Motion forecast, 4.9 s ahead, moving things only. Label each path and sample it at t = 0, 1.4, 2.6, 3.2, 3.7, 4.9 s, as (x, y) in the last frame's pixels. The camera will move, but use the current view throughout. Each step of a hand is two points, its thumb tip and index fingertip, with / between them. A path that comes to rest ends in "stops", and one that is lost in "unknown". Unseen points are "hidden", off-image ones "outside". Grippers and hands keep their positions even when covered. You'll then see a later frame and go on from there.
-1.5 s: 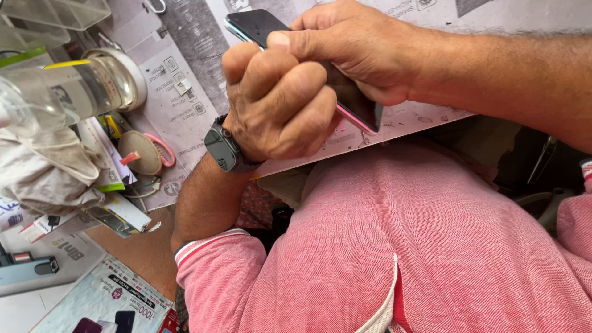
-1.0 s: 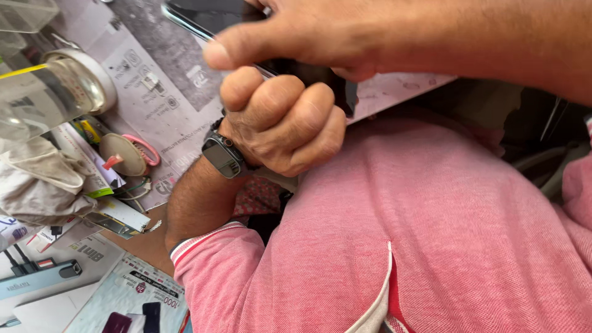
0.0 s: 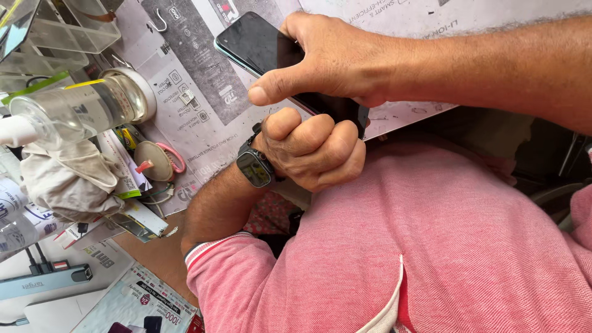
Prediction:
blue and pink smartphone: (289, 74) (279, 62) (291, 77) (290, 75) (288, 77) (270, 104)
left hand: (337, 143)/(350, 143) (336, 140)/(338, 139) (333, 147)/(344, 146) (335, 145)/(340, 146) (318, 136)/(326, 140) (246, 123)/(186, 78)
right hand: (255, 97)/(278, 61) (251, 85)/(282, 80) (248, 75)/(264, 92) (246, 73)/(257, 93) (275, 46)/(281, 90) (264, 91)/(256, 72)

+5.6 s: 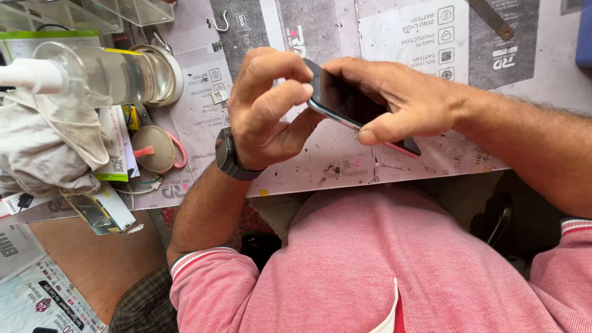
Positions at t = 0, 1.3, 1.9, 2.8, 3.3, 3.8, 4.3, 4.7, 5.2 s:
blue and pink smartphone: (361, 109) (363, 117) (368, 118) (371, 91) (360, 115) (354, 120) stops
left hand: (339, 103)/(308, 89) (346, 109)/(309, 109) (357, 112)/(317, 102) (332, 79)/(318, 43) (312, 123)/(312, 60) (305, 145)/(305, 80) (301, 139)/(298, 75) (304, 126)/(297, 71) (305, 127)/(298, 73)
right hand: (360, 144)/(318, 81) (363, 145)/(325, 94) (364, 145)/(332, 97) (392, 70)/(330, 107) (387, 78)/(312, 118) (384, 78)/(324, 116) (376, 71)/(329, 108) (364, 72)/(327, 95) (362, 74)/(327, 96)

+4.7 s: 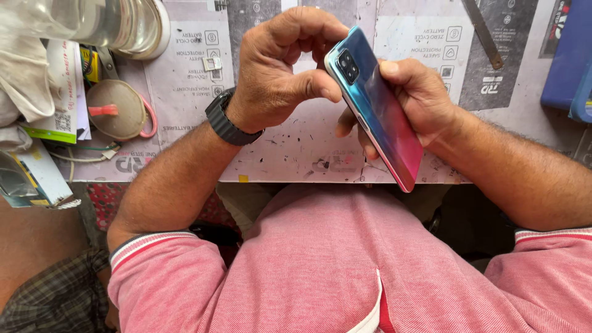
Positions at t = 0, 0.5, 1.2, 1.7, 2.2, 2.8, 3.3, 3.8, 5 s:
blue and pink smartphone: (375, 107) (374, 109) (375, 112) (375, 114) (371, 97) (364, 96) (356, 103) (352, 100) (362, 121)
left hand: (332, 100)/(337, 40) (333, 100)/(336, 43) (337, 104)/(336, 47) (338, 101)/(337, 45) (332, 66)/(337, 48) (332, 50)/(342, 53) (330, 51)/(339, 61) (322, 51)/(326, 65) (342, 83)/(348, 58)
right hand: (390, 64)/(341, 81) (387, 66)/(340, 82) (384, 68)/(338, 86) (383, 71)/(341, 94) (388, 59)/(340, 80) (408, 59)/(384, 63) (387, 56)/(380, 68) (384, 57)/(388, 69) (370, 74)/(365, 63)

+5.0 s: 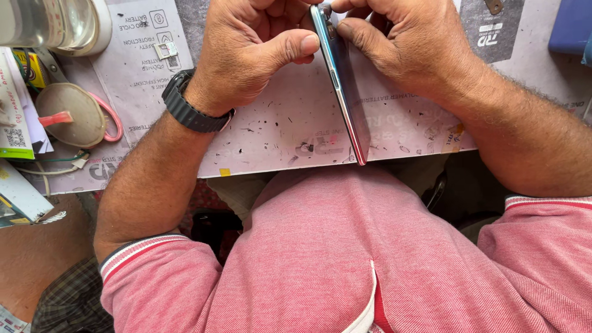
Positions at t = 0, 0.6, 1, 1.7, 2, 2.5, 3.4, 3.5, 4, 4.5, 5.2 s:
blue and pink smartphone: (341, 85) (340, 82) (317, 26) (359, 37) (296, 20) (294, 21) (358, 64) (356, 58) (362, 66) (374, 64) (376, 64)
left hand: (311, 42)/(314, 8) (316, 43)/(310, 23) outside (284, 2)/outside outside outside (336, 41)/outside (324, 31)/outside (326, 25)/outside (321, 27)/outside (320, 35)/outside
right hand: (345, 26)/(338, 11) (340, 31)/(343, 24) unknown

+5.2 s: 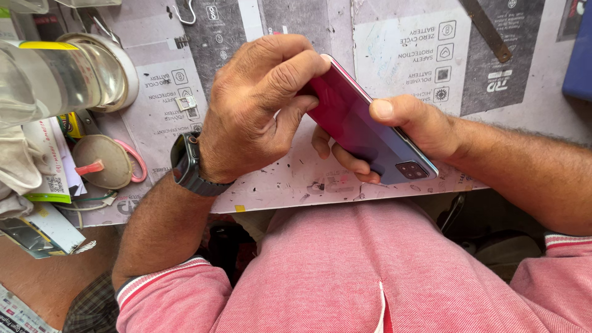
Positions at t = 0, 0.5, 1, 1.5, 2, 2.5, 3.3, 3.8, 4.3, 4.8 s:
blue and pink smartphone: (363, 121) (365, 120) (369, 119) (367, 122) (367, 124) (368, 125) (367, 135) stops
left hand: (313, 96)/(318, 65) (311, 97)/(311, 64) (312, 96)/(315, 66) (328, 114)/(316, 64) (328, 116)/(318, 67) (330, 114)/(316, 70) (329, 118)/(314, 81) (331, 117)/(314, 86) (332, 119)/(313, 89) (332, 118)/(311, 93)
right hand: (375, 105)/(325, 151) (371, 71)/(319, 137) (369, 78)/(334, 148) (363, 79)/(336, 145) (361, 83)/(338, 154) (362, 88)/(333, 149) (355, 106)/(323, 145) (362, 113)/(321, 143) (360, 116)/(314, 140) (362, 117)/(304, 129)

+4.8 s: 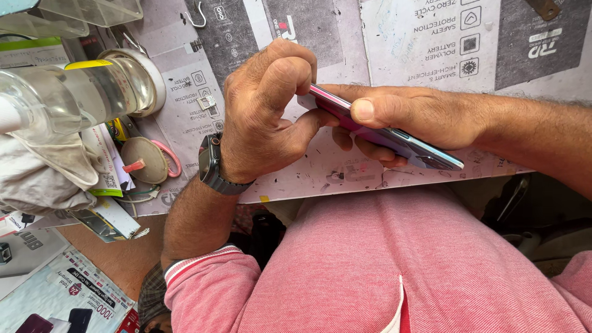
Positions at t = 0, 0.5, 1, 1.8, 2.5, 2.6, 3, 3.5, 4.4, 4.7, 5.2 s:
blue and pink smartphone: (378, 128) (380, 128) (382, 125) (378, 124) (375, 120) (372, 121) (369, 120) (364, 121) (363, 128) stops
left hand: (340, 108)/(308, 88) (339, 105)/(307, 86) (338, 106)/(319, 79) (330, 106)/(334, 93) (361, 140)/(379, 120) (373, 142)/(387, 128) (355, 141)/(366, 114) (344, 132)/(321, 90) (342, 115)/(281, 77) (338, 115)/(280, 83) (334, 111)/(282, 81)
right hand: (362, 111)/(315, 120) (363, 111)/(316, 120) (357, 101)/(329, 127) (360, 97)/(338, 137) (361, 78)/(340, 126) (358, 82)/(336, 118) (360, 79)/(315, 93) (358, 93)/(339, 132) (344, 128)/(313, 118) (345, 126)/(306, 105) (344, 125)/(306, 101)

